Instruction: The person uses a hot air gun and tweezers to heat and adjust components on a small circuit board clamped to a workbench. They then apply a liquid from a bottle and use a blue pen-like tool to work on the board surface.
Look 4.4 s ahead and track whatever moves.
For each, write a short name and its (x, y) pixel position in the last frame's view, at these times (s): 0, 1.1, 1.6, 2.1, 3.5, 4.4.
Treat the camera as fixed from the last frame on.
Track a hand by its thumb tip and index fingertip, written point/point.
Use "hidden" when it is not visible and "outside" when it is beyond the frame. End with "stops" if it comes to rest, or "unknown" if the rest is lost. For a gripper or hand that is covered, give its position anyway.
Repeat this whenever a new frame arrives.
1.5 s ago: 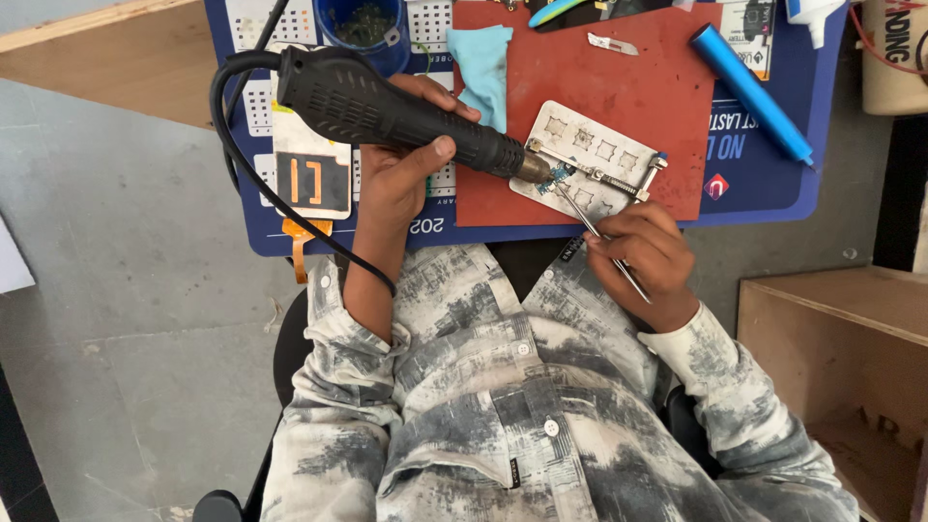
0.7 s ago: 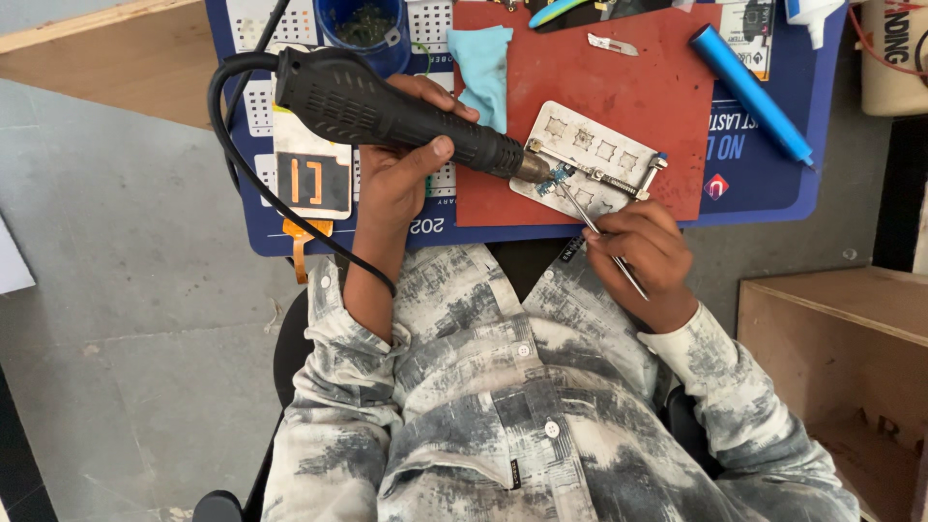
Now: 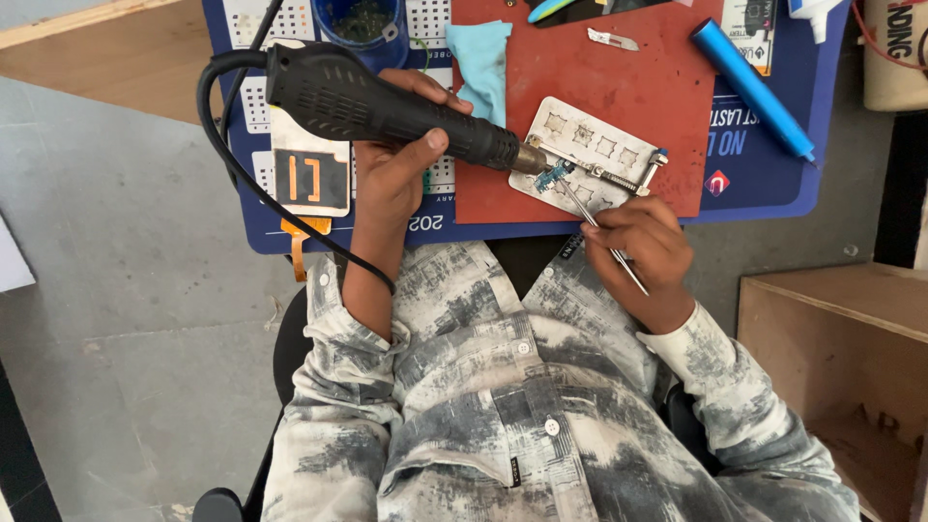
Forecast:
black hot air gun: (396, 113) (374, 119) (381, 120) stops
right hand: (587, 232)/(597, 235) (575, 231)/(601, 243) (577, 232)/(604, 241) (579, 233)/(607, 241) (579, 230)/(607, 244) (583, 230)/(613, 244)

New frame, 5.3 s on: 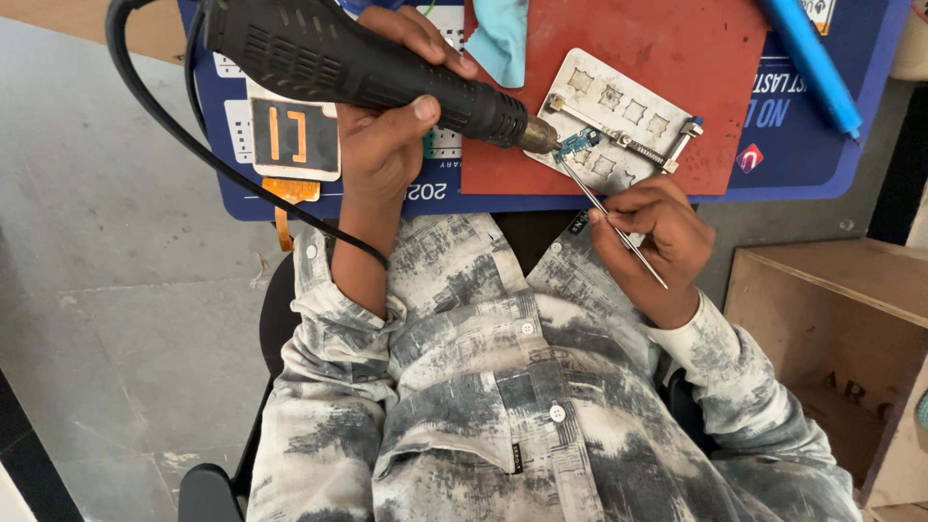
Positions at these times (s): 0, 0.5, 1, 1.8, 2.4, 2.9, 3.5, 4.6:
left hand: (440, 106)/(428, 58) (441, 106)/(430, 58) (441, 106)/(433, 58) (445, 105)/(433, 59) (445, 105)/(433, 59) (443, 103)/(435, 58) (450, 105)/(437, 52) (454, 106)/(447, 60)

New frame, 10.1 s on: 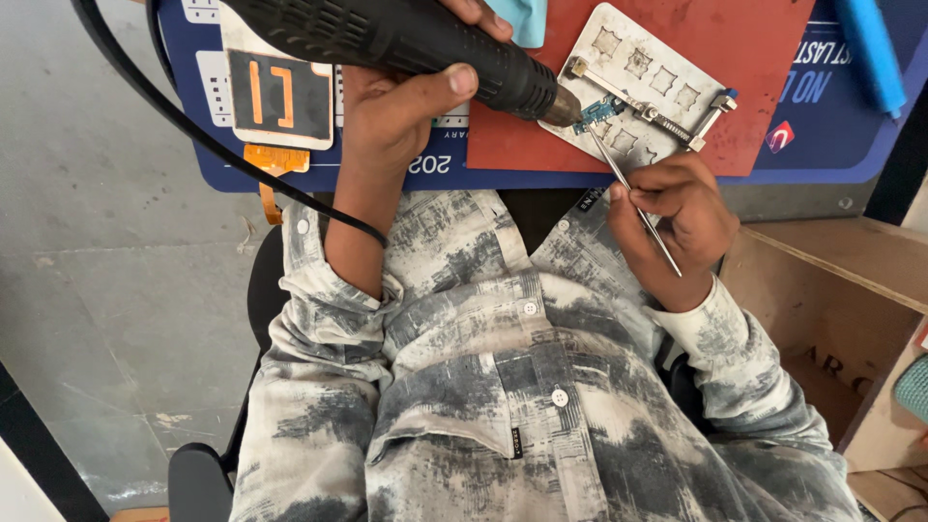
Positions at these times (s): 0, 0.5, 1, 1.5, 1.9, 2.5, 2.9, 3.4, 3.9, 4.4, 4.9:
black hot air gun: (389, 28) (389, 26) (389, 26) (391, 18) (356, 10) (346, 9) stops
metal tweezers: (634, 203) (638, 205) (636, 202) (643, 201) (626, 209) (613, 204) stops
small blue circuit board: (599, 112) (599, 112) (581, 119) stops
left hand: (472, 80)/(464, 30) (466, 77)/(457, 26) (463, 71)/(457, 21) (459, 62)/(457, 9) (418, 56)/outside (411, 56)/outside (404, 48)/outside (406, 36)/outside (408, 37)/outside (408, 34)/outside (408, 39)/outside
right hand: (616, 182)/(650, 203) (616, 185)/(652, 203) (618, 183)/(653, 204) (624, 182)/(657, 203) (606, 194)/(641, 213) (591, 188)/(622, 204) (594, 187)/(625, 202) stops

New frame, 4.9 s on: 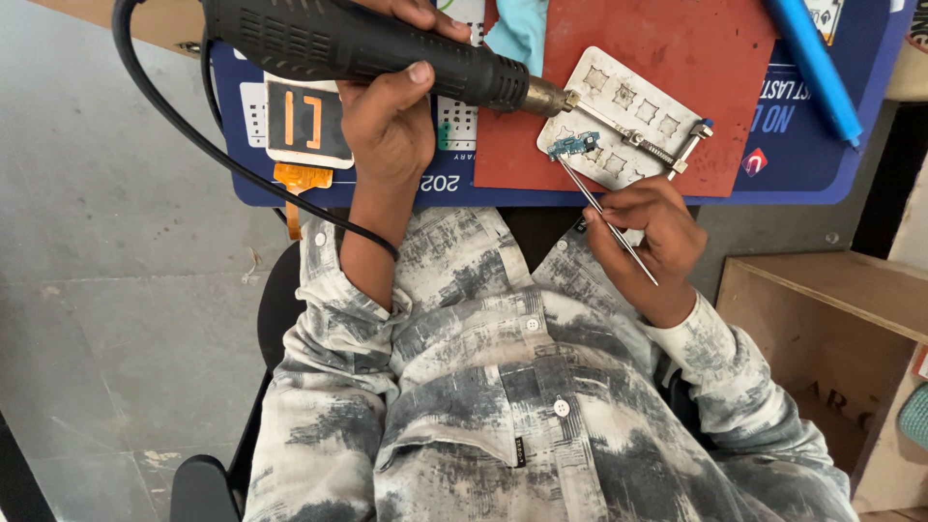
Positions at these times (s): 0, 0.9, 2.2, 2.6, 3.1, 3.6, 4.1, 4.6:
left hand: (424, 79)/(412, 22) (420, 99)/(427, 40) (425, 108)/(435, 55) stops

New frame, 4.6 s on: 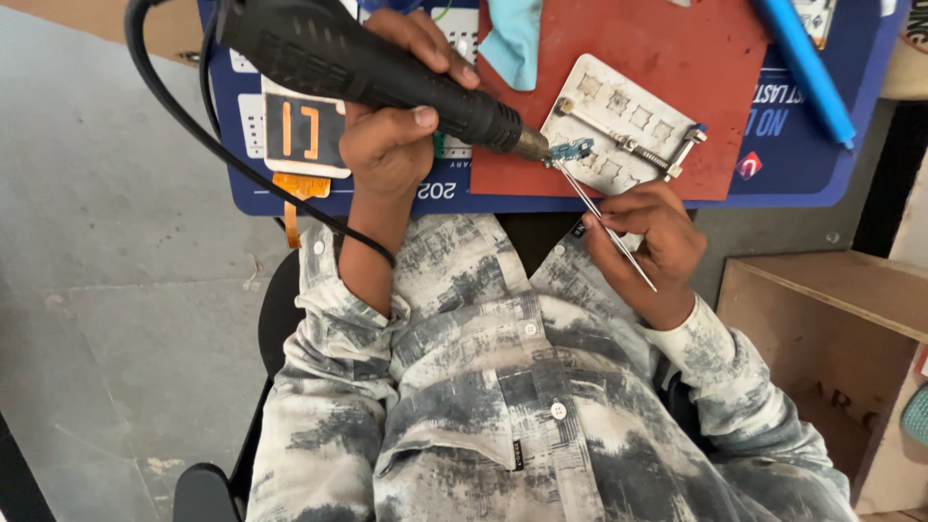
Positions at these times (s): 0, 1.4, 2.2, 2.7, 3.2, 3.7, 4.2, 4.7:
black hot air gun: (377, 75) (423, 91) (419, 99) (414, 99) (417, 98) (411, 90) (408, 83) (400, 84)
metal tweezers: (606, 226) (657, 249) (630, 252) (635, 251) (639, 250) (665, 250) (625, 237) (625, 230)
left hand: (428, 119)/(428, 65) (451, 115)/(447, 65) (440, 112)/(442, 67) stops
right hand: (586, 214)/(614, 221) (630, 221)/(656, 230) (612, 239)/(633, 248) (615, 235)/(636, 247) (620, 232)/(642, 244) (633, 217)/(662, 229) (598, 225)/(627, 230) (606, 216)/(629, 224)

